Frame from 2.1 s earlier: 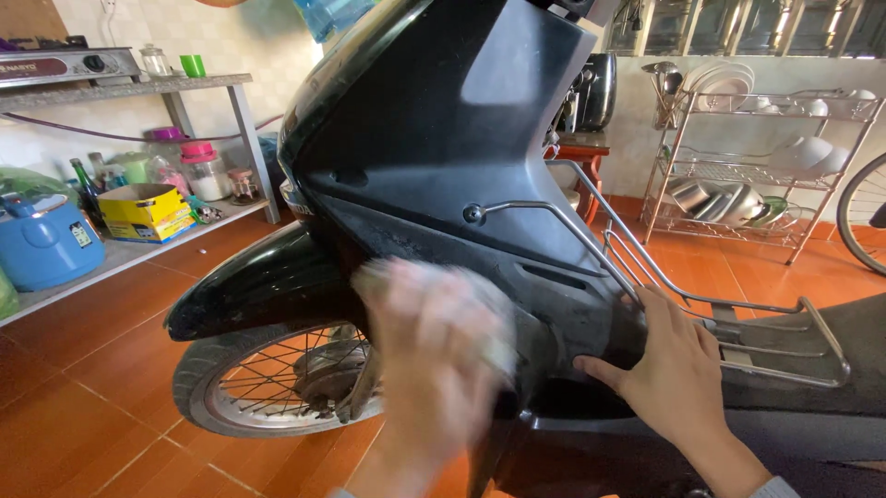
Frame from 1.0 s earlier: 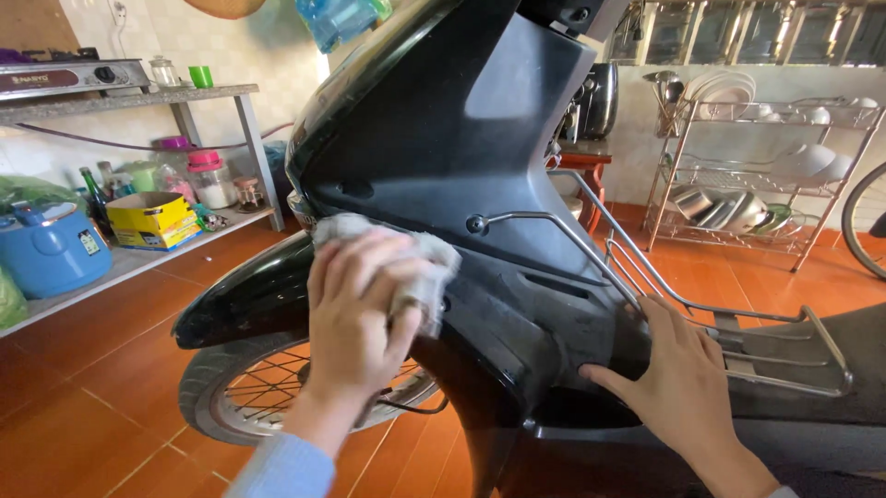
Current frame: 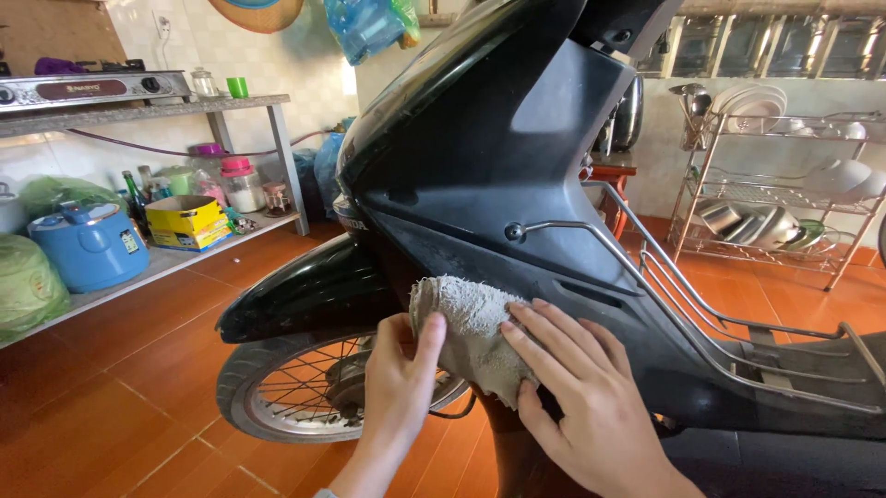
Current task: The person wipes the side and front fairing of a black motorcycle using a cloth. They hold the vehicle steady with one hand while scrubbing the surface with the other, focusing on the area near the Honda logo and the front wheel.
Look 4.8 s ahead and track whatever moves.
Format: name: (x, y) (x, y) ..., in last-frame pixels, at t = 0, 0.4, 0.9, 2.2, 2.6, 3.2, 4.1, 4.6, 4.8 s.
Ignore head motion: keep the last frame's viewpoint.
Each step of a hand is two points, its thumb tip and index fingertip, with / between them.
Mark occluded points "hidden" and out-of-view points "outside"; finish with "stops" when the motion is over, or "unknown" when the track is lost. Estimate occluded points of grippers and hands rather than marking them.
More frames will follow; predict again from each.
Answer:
grey cleaning cloth: (473, 335) (451, 357) (457, 424) (221, 278) (252, 271) (285, 287) (322, 271) (244, 319) (290, 287)
left hand: (432, 316)/(427, 327) (442, 340)/(445, 343) (368, 464)/(502, 375) (211, 264)/(217, 239) (265, 266)/(271, 257) (325, 312)/(320, 262) (355, 303)/(357, 252) (270, 330)/(267, 288) (327, 307)/(323, 258)
right hand: (526, 379)/(500, 328) (491, 378)/(496, 296) (461, 368)/(469, 354) (611, 209)/(607, 208) (590, 243)/(602, 229) (392, 325)/(389, 245) (410, 320)/(398, 231) stops

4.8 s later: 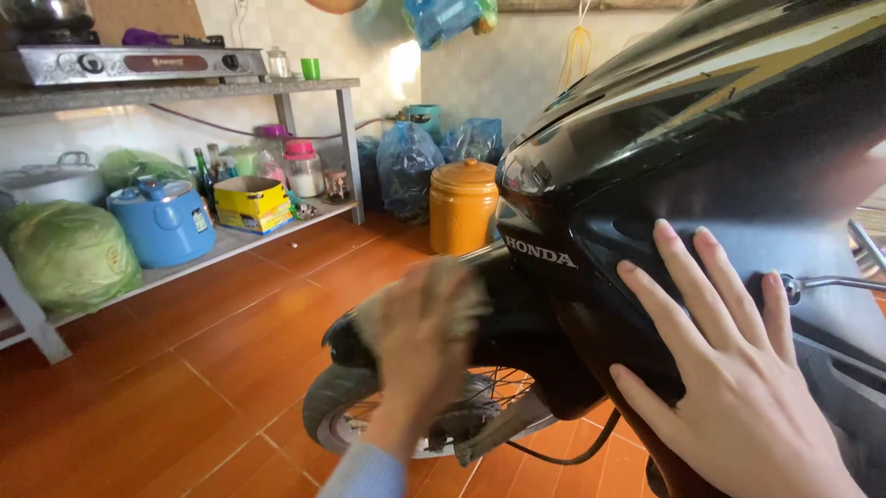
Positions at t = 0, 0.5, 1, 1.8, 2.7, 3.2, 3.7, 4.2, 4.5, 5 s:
grey cleaning cloth: (422, 304) (462, 299) (458, 303) (442, 295) (441, 288) (463, 296) (393, 294) (414, 302) (444, 297) (394, 315)
left hand: (461, 331)/(464, 274) (477, 343)/(499, 281) (468, 344)/(495, 281) (474, 311)/(476, 265) (464, 310)/(472, 263) (479, 338)/(504, 272) (408, 304)/(413, 266) (443, 313)/(444, 265) (458, 312)/(456, 259) (419, 329)/(398, 277)
right hand: (618, 375)/(626, 264) (616, 380)/(622, 272) (626, 385)/(623, 279) (624, 371)/(641, 279) (610, 375)/(619, 274) (622, 384)/(629, 277) (634, 393)/(639, 284) stops

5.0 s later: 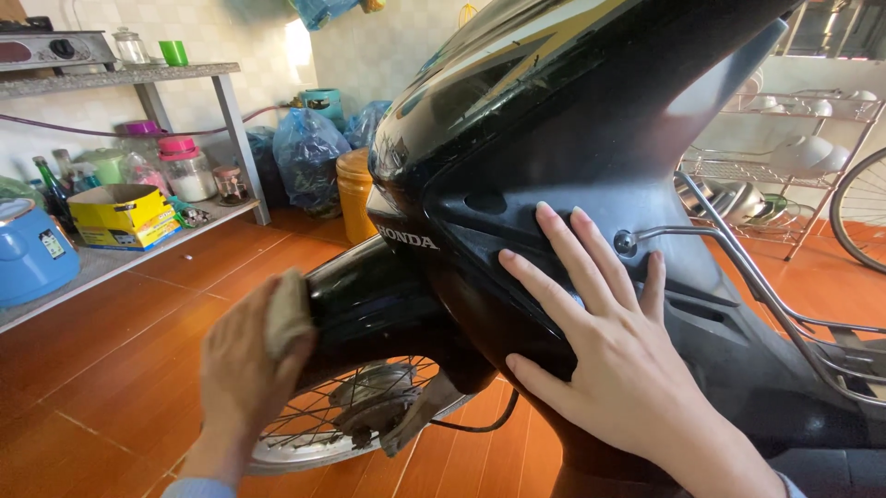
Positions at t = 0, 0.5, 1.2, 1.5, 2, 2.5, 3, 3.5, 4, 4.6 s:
grey cleaning cloth: (281, 321) (265, 311) (326, 283) (333, 292) (330, 281) (335, 288) (233, 271) (340, 281) (316, 281) (241, 260)
left hand: (312, 331)/(280, 279) (294, 311)/(281, 283) (365, 305)/(354, 245) (380, 323)/(359, 254) (359, 290)/(332, 256) (382, 310)/(339, 257) (223, 261)/(222, 281) (367, 308)/(357, 250) (327, 291)/(317, 264) (235, 269)/(235, 274)

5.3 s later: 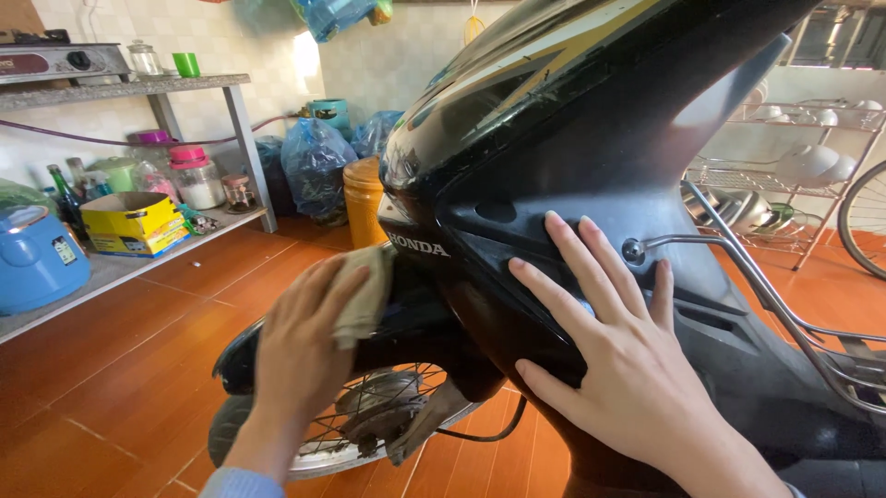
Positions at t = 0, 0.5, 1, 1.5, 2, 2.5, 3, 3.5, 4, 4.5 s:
grey cleaning cloth: (349, 293) (331, 306) (340, 298) (342, 307) (307, 348) (294, 369) (318, 367) (377, 348) (339, 313) (346, 298)
left hand: (341, 329)/(355, 269) (319, 325)/(339, 273) (349, 323)/(357, 263) (344, 342)/(366, 283) (330, 374)/(361, 332) (331, 403)/(363, 364) (368, 400)/(389, 362) (434, 392)/(442, 336) (363, 345)/(379, 297) (359, 330)/(379, 268)

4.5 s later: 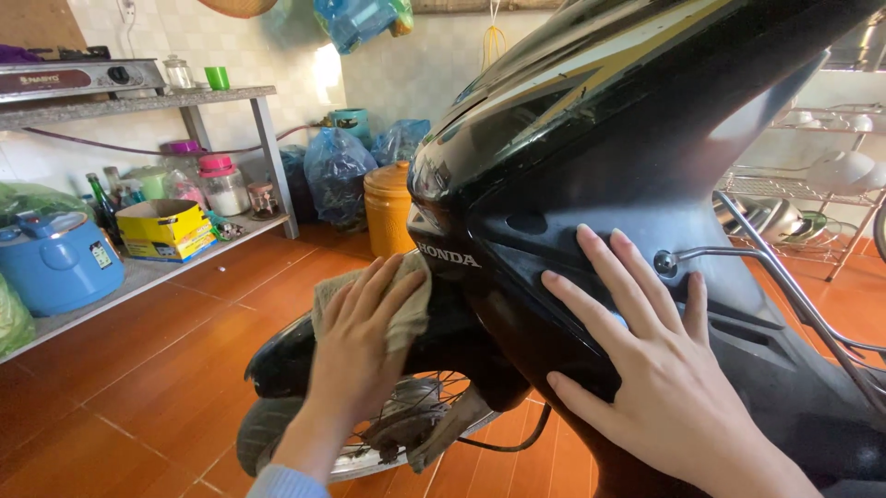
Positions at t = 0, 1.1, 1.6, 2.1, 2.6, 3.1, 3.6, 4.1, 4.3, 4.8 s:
grey cleaning cloth: (374, 302) (292, 303) (290, 315) (306, 310) (351, 302) (373, 293) (345, 300) (310, 303) (332, 294) (352, 290)
left hand: (386, 334)/(406, 273) (307, 299)/(315, 294) (301, 302)/(313, 300) (321, 315)/(333, 286) (372, 320)/(371, 278) (374, 311)/(391, 261) (342, 314)/(356, 268) (315, 306)/(321, 299) (348, 294)/(347, 268) (364, 298)/(377, 260)

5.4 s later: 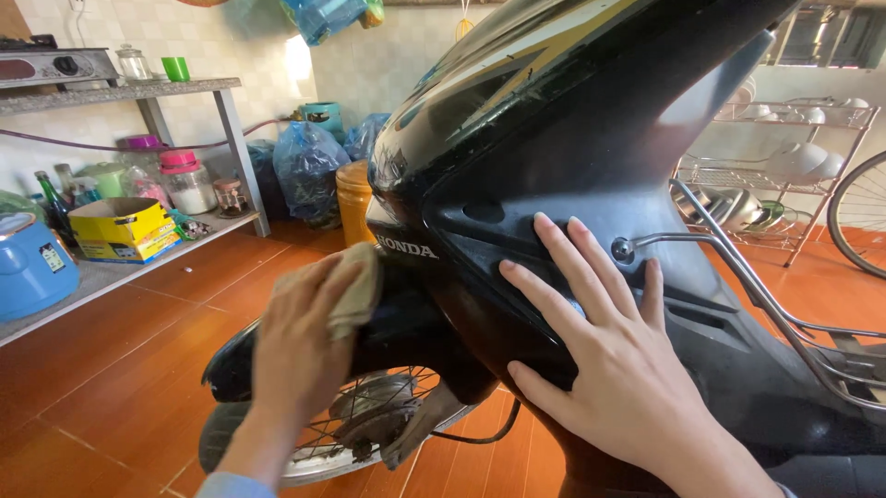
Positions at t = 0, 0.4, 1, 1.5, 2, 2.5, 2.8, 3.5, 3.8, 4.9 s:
grey cleaning cloth: (343, 288) (342, 292) (347, 294) (324, 322) (326, 288) (364, 285) (261, 307) (305, 287) (355, 291) (278, 342)
left hand: (342, 322)/(348, 264) (367, 311)/(363, 262) (357, 305)/(353, 259) (318, 320)/(293, 302) (307, 308)/(299, 285) (372, 305)/(374, 250) (269, 311)/(291, 278) (301, 308)/(310, 278) (363, 303)/(370, 249) (313, 352)/(308, 307)

